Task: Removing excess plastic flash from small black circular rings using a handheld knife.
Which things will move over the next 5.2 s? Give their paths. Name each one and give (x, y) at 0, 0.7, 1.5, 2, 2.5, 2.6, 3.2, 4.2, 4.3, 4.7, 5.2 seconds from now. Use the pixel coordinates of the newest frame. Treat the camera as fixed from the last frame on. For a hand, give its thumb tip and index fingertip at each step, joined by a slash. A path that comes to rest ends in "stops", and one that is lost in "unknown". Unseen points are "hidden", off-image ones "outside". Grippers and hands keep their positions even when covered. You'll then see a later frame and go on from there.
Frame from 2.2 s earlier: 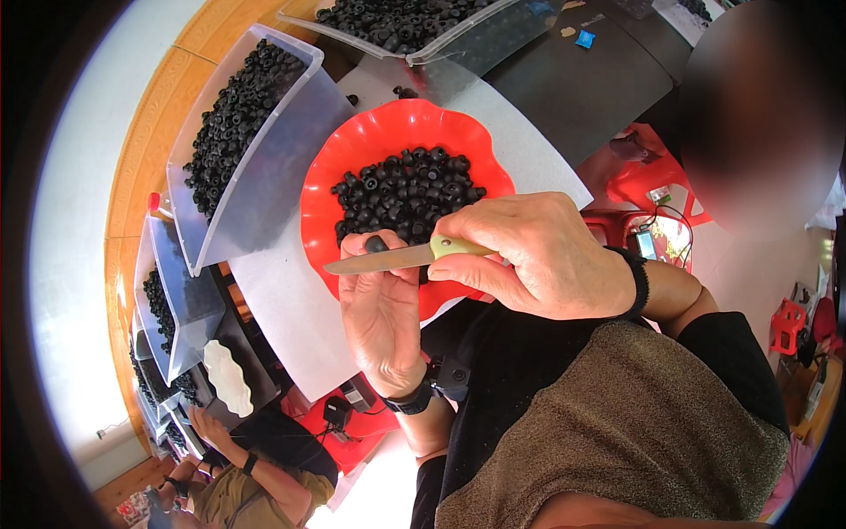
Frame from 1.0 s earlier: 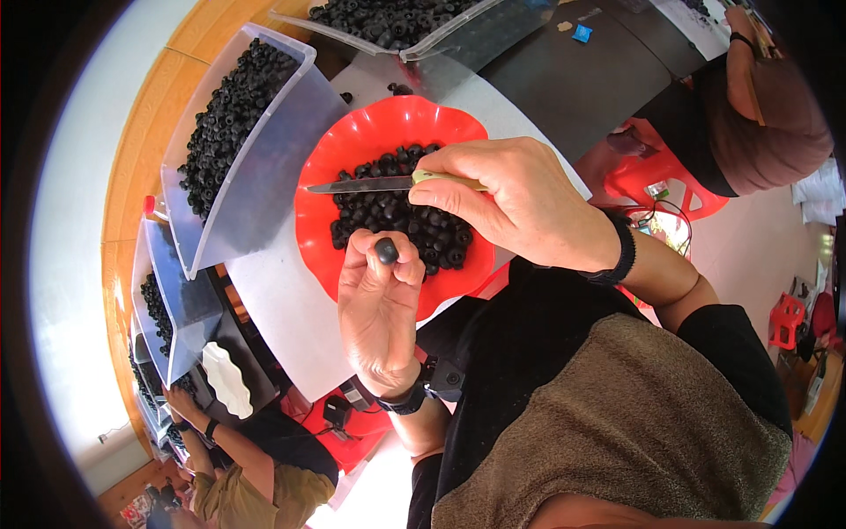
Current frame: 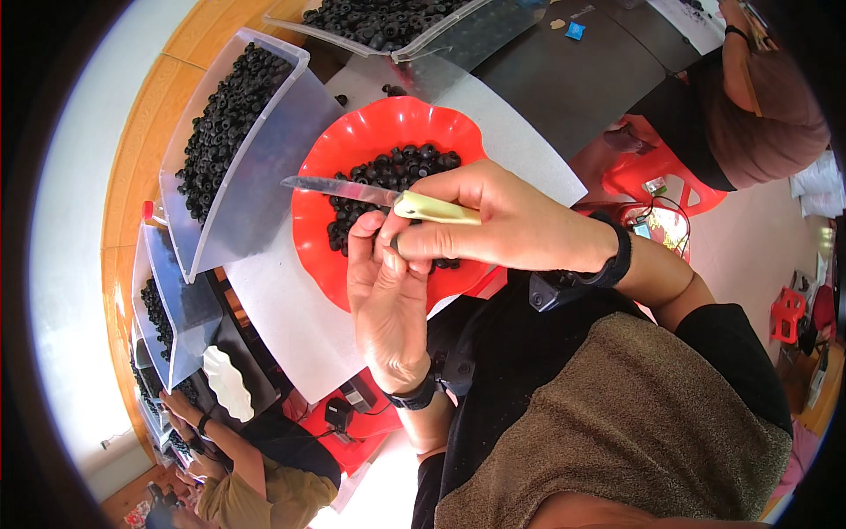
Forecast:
small knife with pale yellow-green handle: (395, 201) (394, 219) (525, 136) (650, 157) (723, 182) (725, 185) (729, 177) (676, 150) (677, 152) (673, 159) (651, 182)
left hand: (388, 249)/(370, 217) (387, 246)/(394, 231) (307, 331)/(311, 318) (294, 374)/(297, 365) (280, 353)/(289, 352) (279, 353)/(288, 353) (310, 374)/(319, 367) (411, 279)/(421, 272) (410, 276)/(418, 267) (410, 272)/(416, 262) (415, 268)/(422, 261)
right hand: (403, 253)/(394, 247) (410, 239)/(406, 217) (494, 153)/(487, 147) (627, 137)/(613, 126) (706, 158)/(694, 145) (708, 159)/(697, 145) (707, 172)/(694, 159) (644, 159)/(628, 153) (645, 159)/(627, 148) (638, 167)/(621, 157) (618, 191)/(602, 188)

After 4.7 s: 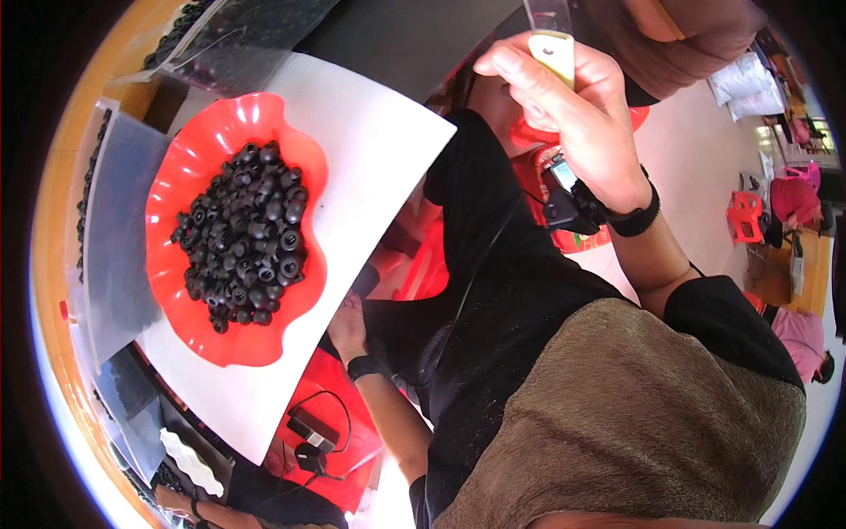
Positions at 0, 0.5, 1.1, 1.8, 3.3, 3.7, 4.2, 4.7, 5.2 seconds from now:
small knife with pale yellow-green handle: (551, 38) (526, 73) (482, 102) (515, 138) (492, 119) (376, 353) (303, 356) (240, 251) (225, 195)
small black plastic ring: hidden hidden hidden hidden hidden (379, 402) (292, 353) (222, 276) (215, 279)
left hand: (324, 293)/(330, 280) (331, 287)/(336, 277) (334, 284)/(339, 275) (336, 250)/(340, 242) (346, 271)/(348, 263) (399, 422)/(329, 320) (254, 367)/(228, 267) (218, 292)/(205, 259) (200, 299)/(196, 261)
right hand: (502, 64)/(477, 63) (480, 101)/(460, 110) (440, 143)/(425, 151) (470, 169)/(464, 177) (444, 158)/(439, 165) (370, 365)/(316, 337) (314, 366)/(261, 348) (239, 276)/(224, 255) (239, 221)/(234, 190)

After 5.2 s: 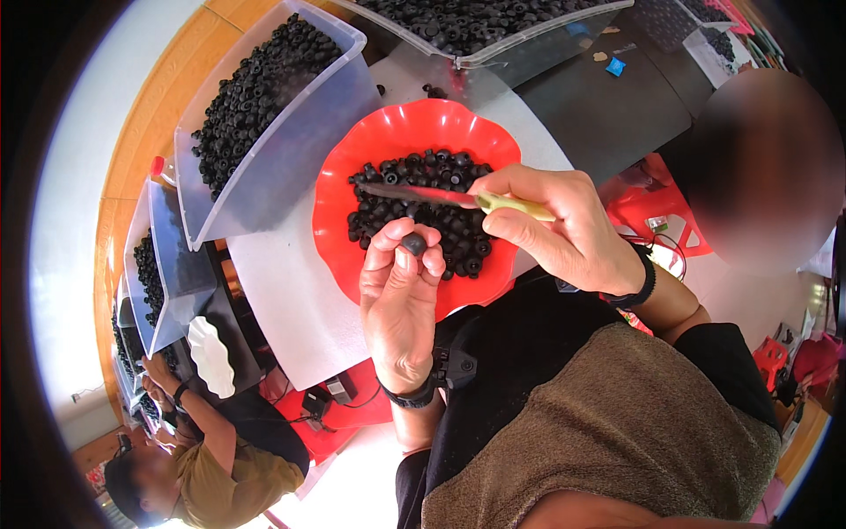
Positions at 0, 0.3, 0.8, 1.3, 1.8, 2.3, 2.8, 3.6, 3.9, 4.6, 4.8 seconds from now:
small knife with pale yellow-green handle: (473, 201) (471, 253) (464, 258) (464, 232) (468, 270) (474, 254) (479, 255) (478, 227) (468, 238) (531, 197) (540, 188)
small black plastic ring: (414, 245) (411, 244) (411, 255) (425, 277) (409, 261) (407, 261) (411, 252) (420, 249) (468, 259) hidden hidden
left hand: (395, 253)/(397, 220) (402, 262)/(395, 230) (409, 273)/(394, 245) (417, 286)/(404, 268) (409, 276)/(393, 260) (400, 271)/(393, 258) (403, 264)/(396, 254) (412, 259)/(408, 238) (466, 269)/(436, 240) (227, 174)/(223, 146) (384, 257)/(369, 226)
right hand: (484, 229)/(477, 200) (479, 283)/(484, 234) (476, 284)/(487, 249) (471, 262)/(487, 237) (478, 291)/(494, 269) (482, 271)/(495, 259) (482, 275)/(508, 266) (486, 251)/(497, 233) (471, 278)/(488, 266) (524, 221)/(531, 232) (533, 208)/(540, 222)

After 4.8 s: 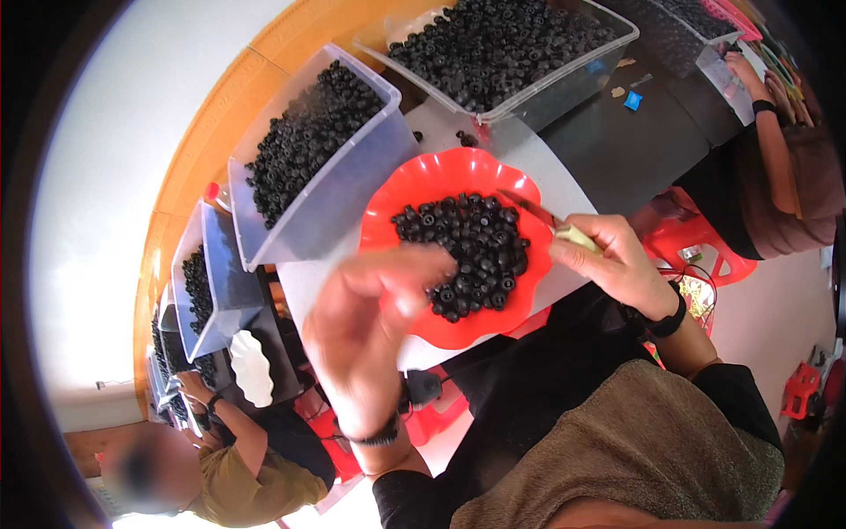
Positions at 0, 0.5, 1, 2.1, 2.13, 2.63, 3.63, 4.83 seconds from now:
small knife with pale yellow-green handle: (558, 227) (614, 149) (594, 158) (594, 155) (596, 156) (610, 144) (602, 146) (587, 164)
left hand: (412, 286)/(402, 262) (659, 413)/(641, 398) (629, 366)/(623, 363) (336, 319)/(370, 337) (336, 320)/(371, 338) (373, 462)/(414, 452) outside (413, 231)/(420, 206)
right hand: (550, 246)/(559, 258) (596, 155)/(617, 177) (581, 160)/(601, 167) (588, 159)/(601, 167) (588, 158)/(602, 167) (598, 148)/(612, 155) (589, 149)/(605, 157) (584, 165)/(601, 173)

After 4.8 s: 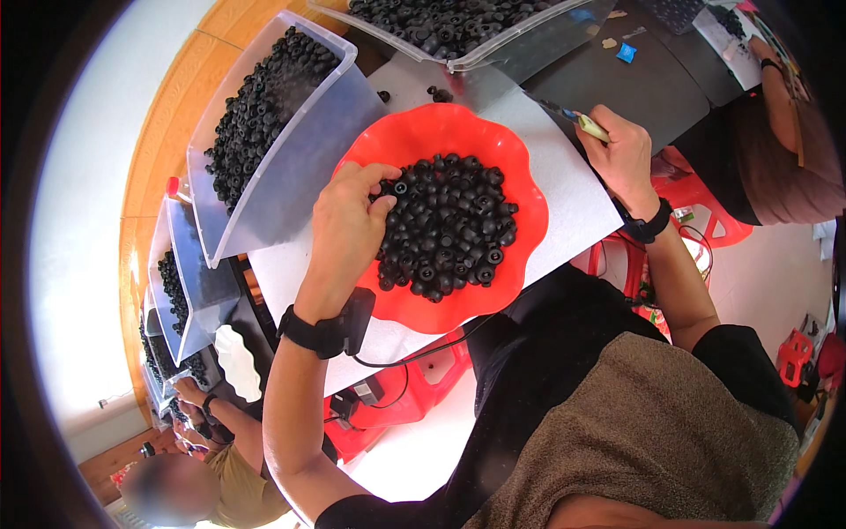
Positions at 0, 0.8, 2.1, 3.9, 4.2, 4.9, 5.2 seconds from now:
small knife with pale yellow-green handle: (578, 119) (599, 111) (471, 261) (466, 217) (456, 218) (472, 204) (478, 255)
small black plastic ring: (386, 188) (383, 185) (389, 259) (412, 268) (408, 260) (431, 257) (421, 248)
left hand: (386, 202)/(392, 174) (387, 190)/(382, 173) (381, 283)/(373, 247) (400, 280)/(391, 259) (395, 275)/(394, 251) (422, 272)/(414, 238) (413, 269)/(402, 244)
right hand: (575, 121)/(594, 129) (585, 109)/(605, 129) (480, 286)/(495, 250) (474, 249)/(490, 222) (465, 254)/(472, 225) (475, 233)/(487, 238) (484, 283)/(503, 256)

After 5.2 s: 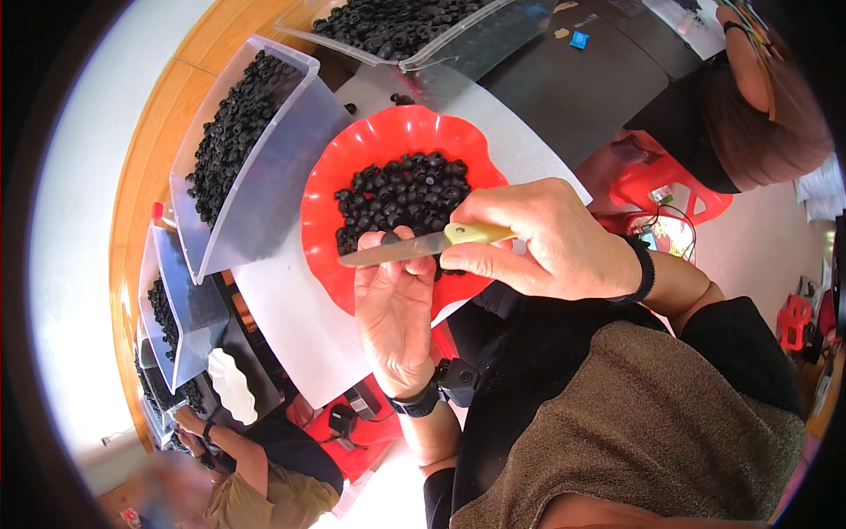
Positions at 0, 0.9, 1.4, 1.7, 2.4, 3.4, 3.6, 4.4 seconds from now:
small knife with pale yellow-green handle: (444, 238) (438, 230) (477, 191) (493, 183) (501, 190) (459, 250) (452, 269) (453, 252)
small black plastic ring: (391, 241) (433, 252) (188, 190) hidden hidden hidden hidden hidden
small black plastic ring: hidden hidden hidden hidden (385, 188) (380, 258) (379, 258) (389, 252)
left hand: (385, 261)/(373, 239) (413, 265)/(404, 237) (188, 221)/(181, 195) (344, 203)/(342, 190) (376, 198)/(380, 184) (361, 275)/(369, 246) (357, 278)/(368, 246) (380, 268)/(373, 248)
right hand: (453, 264)/(470, 238) (446, 271)/(470, 235) (478, 211)/(496, 205) (491, 207)/(510, 202) (501, 212)/(516, 207) (466, 271)/(483, 250) (462, 293)/(480, 262) (461, 278)/(481, 243)

